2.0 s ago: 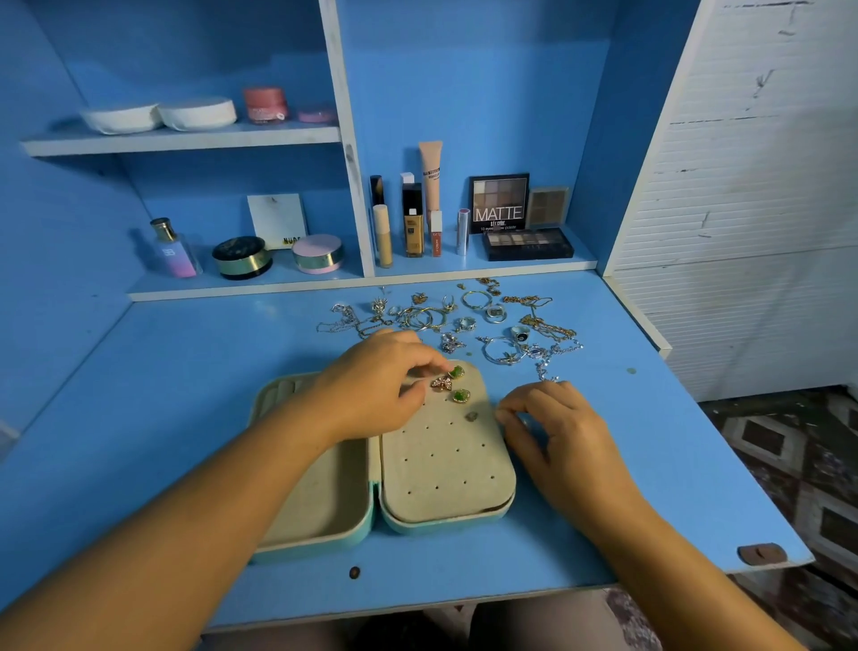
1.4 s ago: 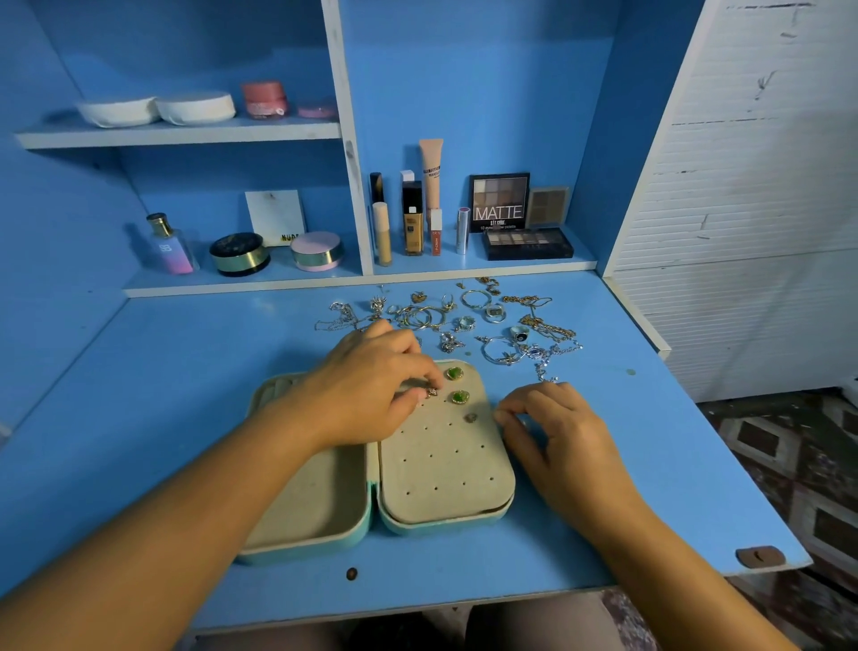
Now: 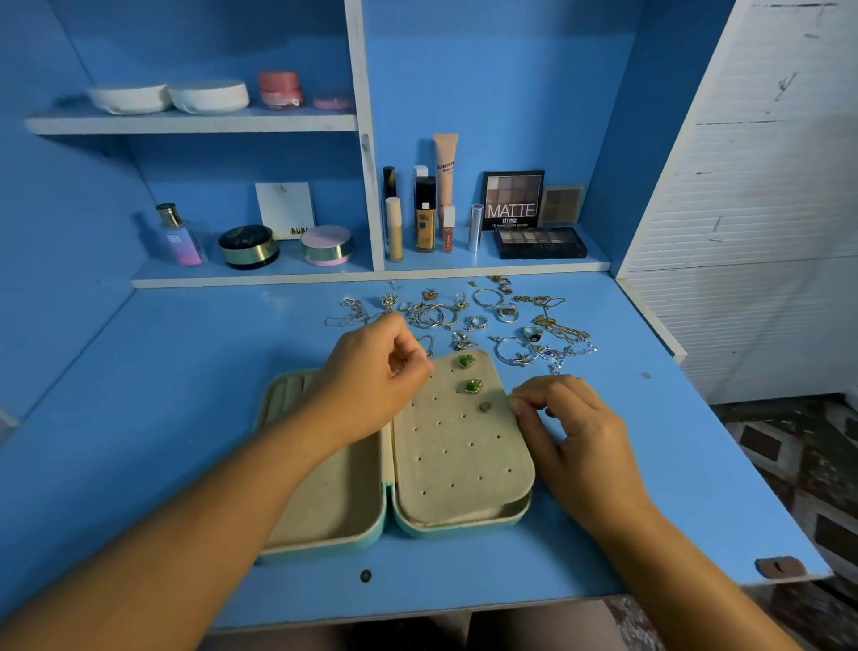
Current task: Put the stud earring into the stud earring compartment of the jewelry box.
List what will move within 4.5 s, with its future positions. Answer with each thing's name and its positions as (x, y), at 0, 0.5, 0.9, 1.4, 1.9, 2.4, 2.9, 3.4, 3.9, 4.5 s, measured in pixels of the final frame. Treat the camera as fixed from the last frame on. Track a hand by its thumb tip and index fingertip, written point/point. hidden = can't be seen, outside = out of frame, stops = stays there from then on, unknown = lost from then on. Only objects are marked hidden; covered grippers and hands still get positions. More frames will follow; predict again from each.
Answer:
left hand: (427, 356)/(416, 362) (443, 366)/(446, 361) (438, 365)/(449, 360) (444, 356)/(453, 358) (443, 364)/(456, 339) (436, 359)/(447, 354) (445, 374)/(452, 364) (442, 366)/(451, 358) (447, 368)/(455, 351) (478, 524)/(458, 348)

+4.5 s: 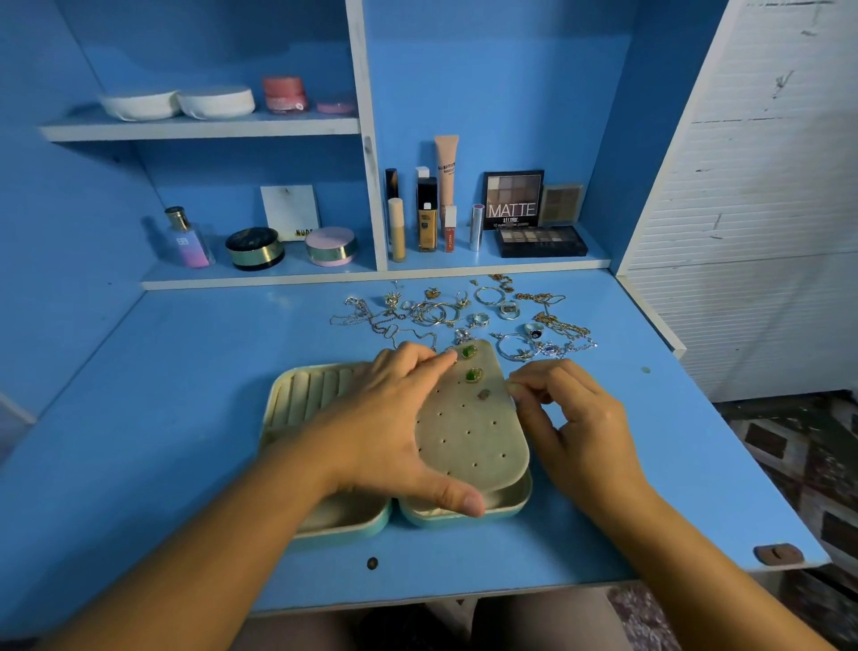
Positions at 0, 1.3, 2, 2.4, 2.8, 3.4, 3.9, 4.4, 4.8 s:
left hand: (480, 511)/(460, 343) (427, 479)/(415, 336) (425, 476)/(415, 338) (426, 478)/(414, 338) (425, 476)/(412, 337) (419, 474)/(410, 338) (418, 481)/(404, 343) stops
right hand: (515, 387)/(511, 386) (524, 331)/(516, 332) (501, 320)/(504, 323) (497, 323)/(502, 325) (495, 320)/(508, 325) (487, 319)/(496, 318) (450, 385)/(456, 391) (423, 330)/(419, 337) (419, 331)/(412, 339)

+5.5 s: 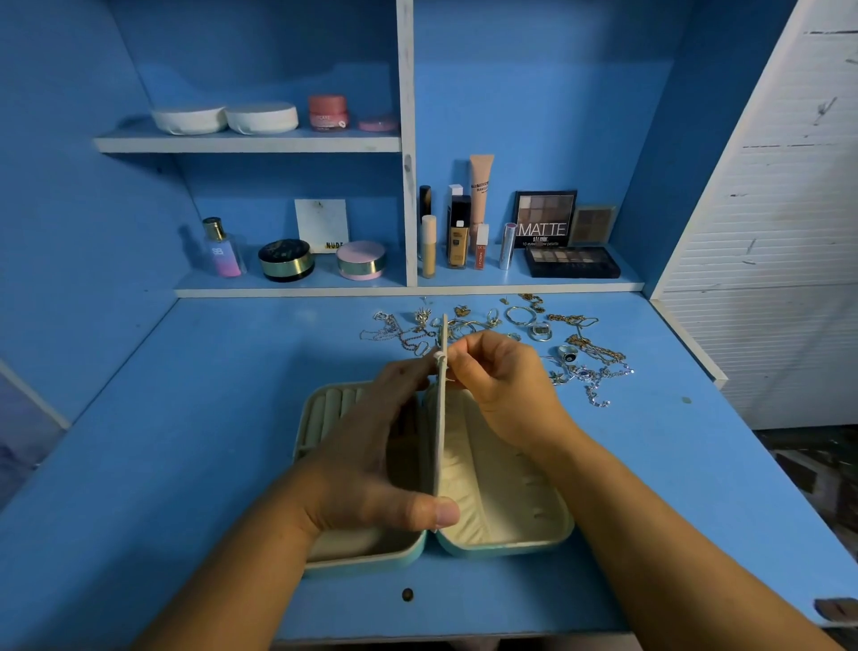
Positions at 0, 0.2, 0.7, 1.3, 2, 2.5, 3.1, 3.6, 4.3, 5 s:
ornate rose-gold stud earring: hidden hidden hidden (453, 357) (488, 385) stops
small gold butterfly stud earring: hidden hidden hidden hidden hidden hidden hidden hidden (580, 370) (523, 337)
left hand: (458, 505)/(454, 363) (458, 503)/(452, 362) (459, 507)/(456, 363) (486, 527)/(467, 360) (496, 505)/(476, 393) (494, 504)/(477, 393) (491, 484)/(474, 392) (556, 346)/(567, 332) (587, 365)/(589, 361) (519, 328)/(517, 333)
right hand: (447, 354)/(444, 360) (454, 360)/(450, 346) (448, 359)/(443, 358) (492, 350)/(461, 338) (537, 449)/(548, 456) (556, 428)/(553, 390) (555, 431)/(550, 393) stops

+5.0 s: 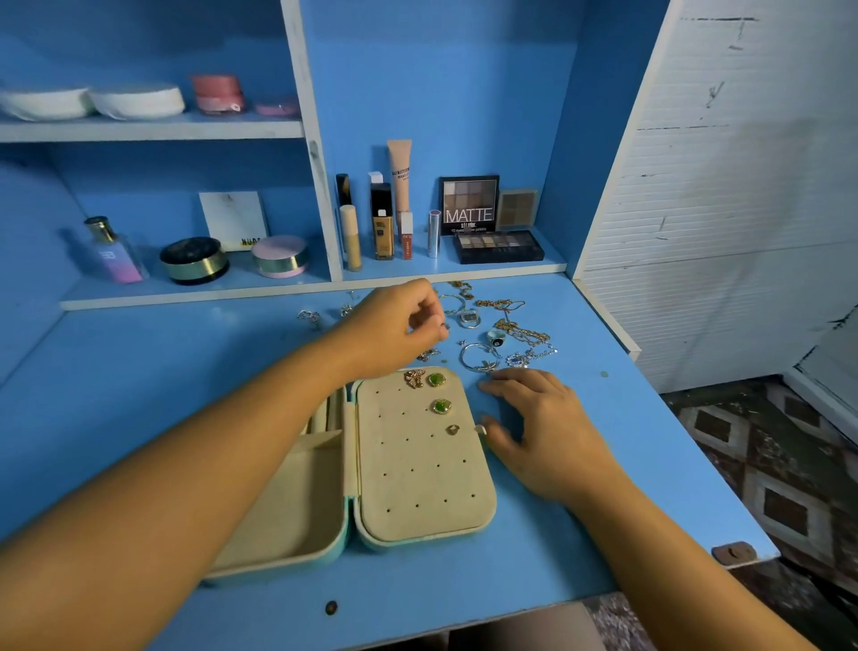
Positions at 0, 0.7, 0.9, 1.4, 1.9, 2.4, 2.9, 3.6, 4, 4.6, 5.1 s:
small gold butterfly stud earring: (445, 326) (399, 411) (407, 416) (425, 429) (441, 458) (457, 464) (463, 460) (464, 461) hidden hidden hidden
left hand: (441, 318)/(439, 323) (388, 409)/(406, 406) (408, 415)/(417, 415) (412, 419)/(431, 416) (445, 442)/(451, 449) (468, 444)/(459, 456) (463, 444)/(445, 452) (481, 535)/(469, 448) (453, 484)/(437, 410) (375, 465)/(367, 395) (353, 466)/(348, 398)
right hand: (482, 418)/(479, 386) (491, 405)/(478, 397) (481, 421)/(474, 416) (488, 427)/(480, 425) (487, 420)/(484, 421) (487, 417)/(484, 417) (487, 413)/(484, 416) (484, 410)/(481, 415) (468, 390)/(447, 385) (478, 361)/(468, 350) (441, 350)/(441, 347)

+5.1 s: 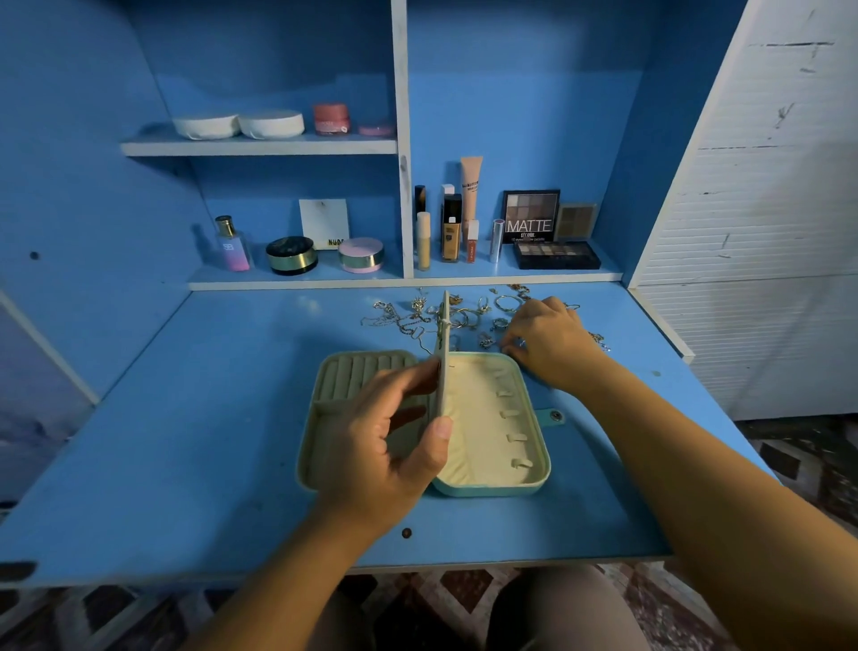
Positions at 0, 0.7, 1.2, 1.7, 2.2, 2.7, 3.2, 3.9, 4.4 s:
left hand: (439, 408)/(433, 359) (441, 409)/(437, 358) (442, 413)/(438, 359) (440, 411)/(436, 359) (443, 412)/(437, 359) (442, 409)/(437, 358) (438, 409)/(436, 359) (438, 408)/(443, 357) (462, 415)/(459, 361)
right hand: (501, 340)/(500, 339) (476, 383)/(477, 389) (483, 390)/(475, 389) (476, 380)/(476, 385) (458, 370)/(462, 374) (455, 370)/(454, 373) (452, 368)/(454, 372) (450, 374)/(448, 364) (473, 366)/(463, 363)

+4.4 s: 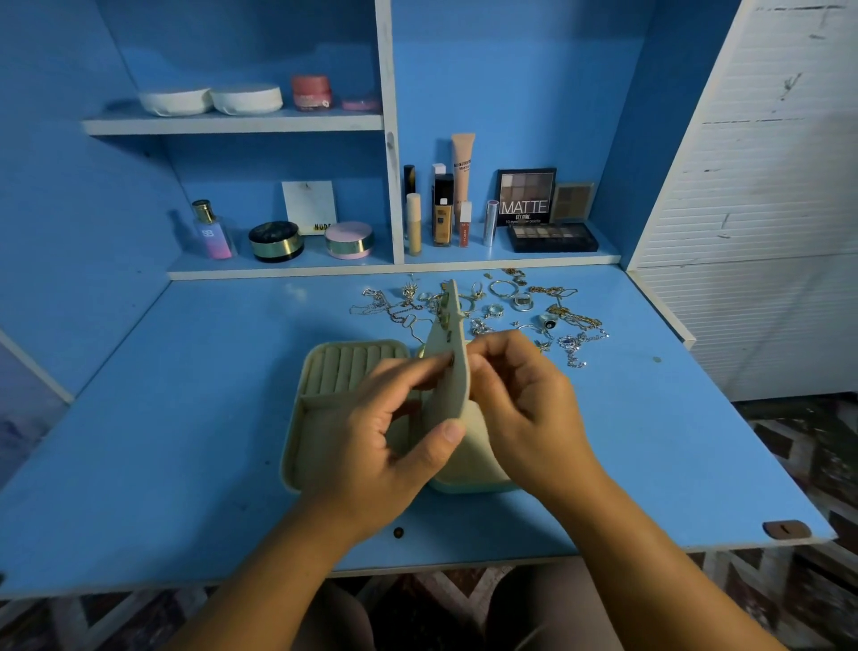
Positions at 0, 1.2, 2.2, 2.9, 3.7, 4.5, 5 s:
small metal stud earring: hidden hidden (544, 338) (532, 319) (474, 337) (458, 393) (464, 391)
left hand: (454, 411)/(450, 352) (489, 452)/(478, 399) (544, 331)/(546, 329) (527, 311)/(526, 316) (473, 339)/(476, 328) (446, 392)/(464, 388) (458, 391)/(465, 387)
right hand: (465, 357)/(455, 354) (537, 362)/(545, 324) (549, 369)/(565, 333) (549, 370)/(555, 333) (550, 369)/(555, 332) (533, 392)/(534, 395) (537, 378)/(533, 383)

